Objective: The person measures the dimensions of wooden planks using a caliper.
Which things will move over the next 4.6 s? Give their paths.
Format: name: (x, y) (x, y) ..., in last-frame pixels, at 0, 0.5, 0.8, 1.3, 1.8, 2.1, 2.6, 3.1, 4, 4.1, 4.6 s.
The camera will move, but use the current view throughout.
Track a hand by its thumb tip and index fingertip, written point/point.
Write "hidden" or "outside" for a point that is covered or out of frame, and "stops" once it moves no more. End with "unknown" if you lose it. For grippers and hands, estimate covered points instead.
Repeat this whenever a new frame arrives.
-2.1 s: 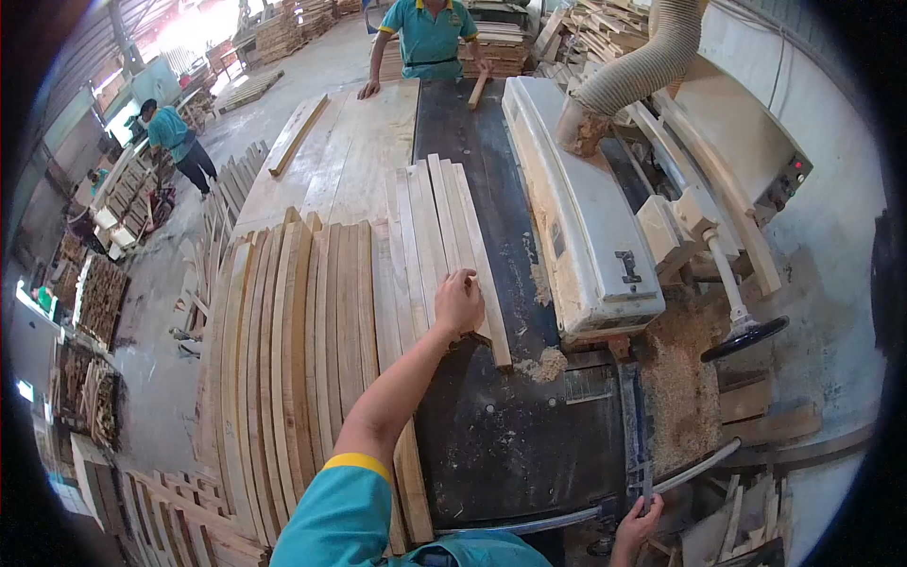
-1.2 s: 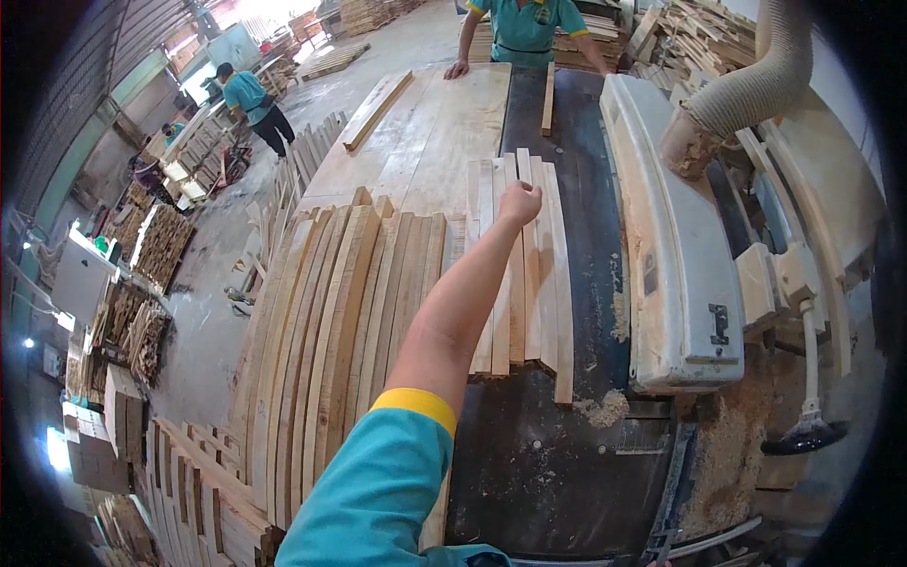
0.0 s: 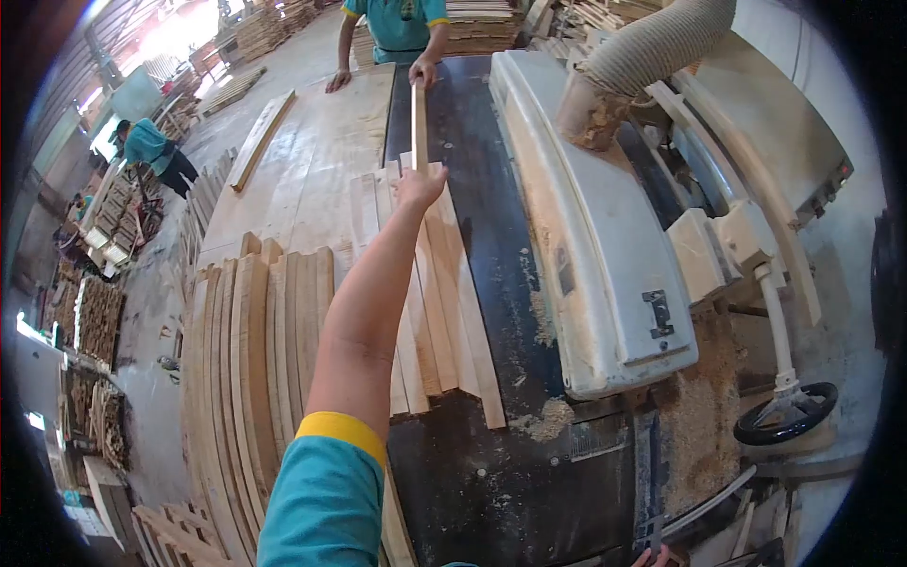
metal vernier caliper: (656, 530) (650, 539) (563, 557) outside outside outside outside outside outside outside (529, 555)
pale wooden plank: (419, 125) (401, 246) (390, 485) outside outside outside outside outside outside (399, 556) (341, 409)
left hand: (439, 172)/(409, 172) (421, 322)/(423, 317) outside/(428, 540) outside outside outside outside outside outside outside (371, 507)/(362, 474)
right hand: (653, 546)/(661, 545) (642, 549)/(657, 543) outside/(594, 563) outside outside outside outside outside outside outside outside/(565, 560)

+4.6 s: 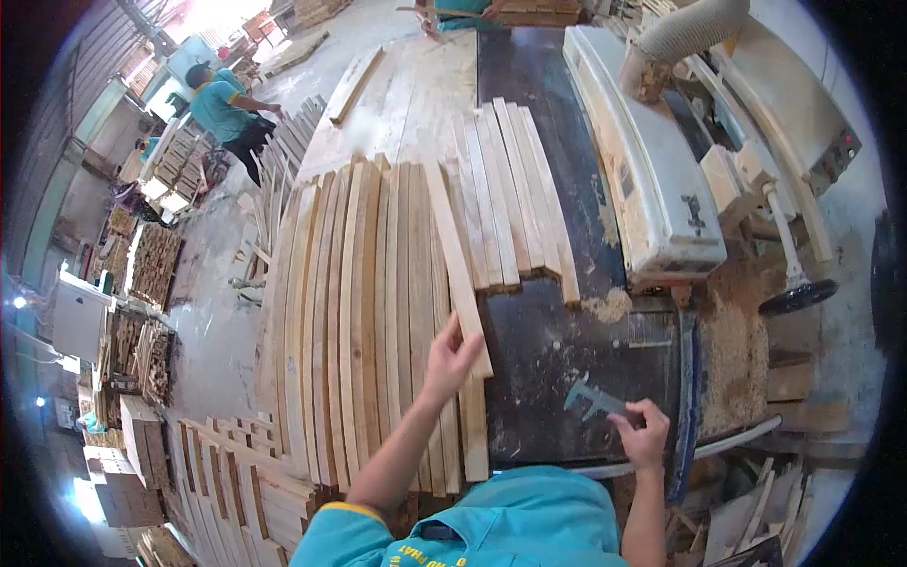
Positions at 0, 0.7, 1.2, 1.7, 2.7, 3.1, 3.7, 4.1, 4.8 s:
metal vernier caliper: (601, 401) (641, 413) (687, 408) stops
pale wooden plank: (455, 262) (394, 98) stops
pale wooden plank: (553, 198) (553, 198) (547, 196) (567, 294) (578, 342) (563, 342) (568, 344) stops
left hand: (480, 331)/(473, 306) (471, 157)/(474, 155) (584, 282)/(566, 253) (592, 389)/(588, 369) (590, 453)/(601, 419) (565, 433)/(603, 420) (579, 438)/(587, 423) stops
right hand: (611, 416)/(630, 409) (646, 431)/(663, 427) (686, 422)/(695, 426) stops

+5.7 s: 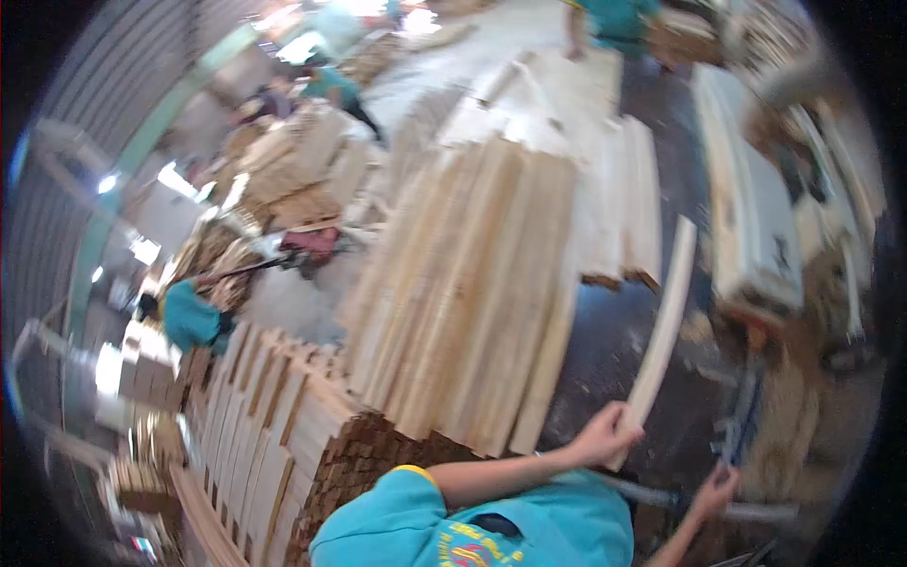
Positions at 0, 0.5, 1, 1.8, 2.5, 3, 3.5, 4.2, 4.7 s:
metal vernier caliper: (728, 442) (730, 444) (728, 446) (728, 450) (671, 404) (651, 410) (648, 412) (642, 401) (638, 402)
pale wooden plank: (666, 333) (667, 330) (659, 332) (656, 341) (657, 346) (651, 358) (652, 363) (638, 369) (635, 368)
left hand: (639, 432)/(632, 414) (642, 432)/(637, 412) (638, 424)/(642, 422) (623, 398)/(642, 411) (605, 417)/(629, 426) (598, 427)/(625, 436) (596, 428)/(623, 439) (599, 447)/(604, 431) (598, 448)/(603, 431)
right hand: (720, 463)/(728, 465) (720, 465)/(723, 473) (722, 462)/(726, 472) (723, 466)/(731, 470) (678, 431)/(697, 412) (657, 431)/(682, 421) (654, 434)/(680, 430) (653, 421)/(672, 408) (643, 421)/(670, 419)

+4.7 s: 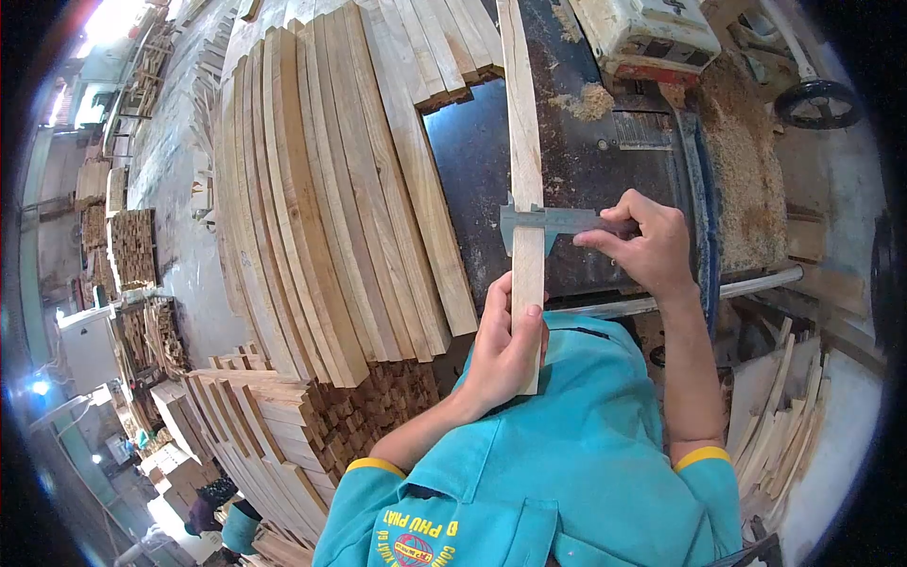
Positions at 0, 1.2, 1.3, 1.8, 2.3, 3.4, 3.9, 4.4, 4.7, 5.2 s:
metal vernier caliper: (558, 220) (560, 221) (561, 220) (600, 202) (666, 220) (667, 247) (596, 270) (533, 222) (528, 202) (530, 216)
pale wooden plank: (527, 177) (529, 173) (528, 173) (526, 194) (510, 182) (548, 242) (543, 229) (492, 186) (470, 186) (483, 212)
left hand: (536, 305)/(532, 276) (536, 301)/(538, 280) (536, 301)/(538, 280) (496, 296)/(534, 283) (535, 314)/(541, 295) (551, 377)/(550, 347) (542, 369)/(545, 339) (505, 329)/(508, 297) (477, 316)/(502, 305) (468, 336)/(523, 307)
right hand: (578, 243)/(615, 224) (580, 243)/(614, 223) (581, 241)/(614, 223) (616, 230)/(642, 215) (673, 246)/(688, 245) (681, 278)/(698, 259) (622, 297)/(645, 268) (561, 247)/(593, 221) (553, 225)/(573, 194) (554, 242)/(591, 217)

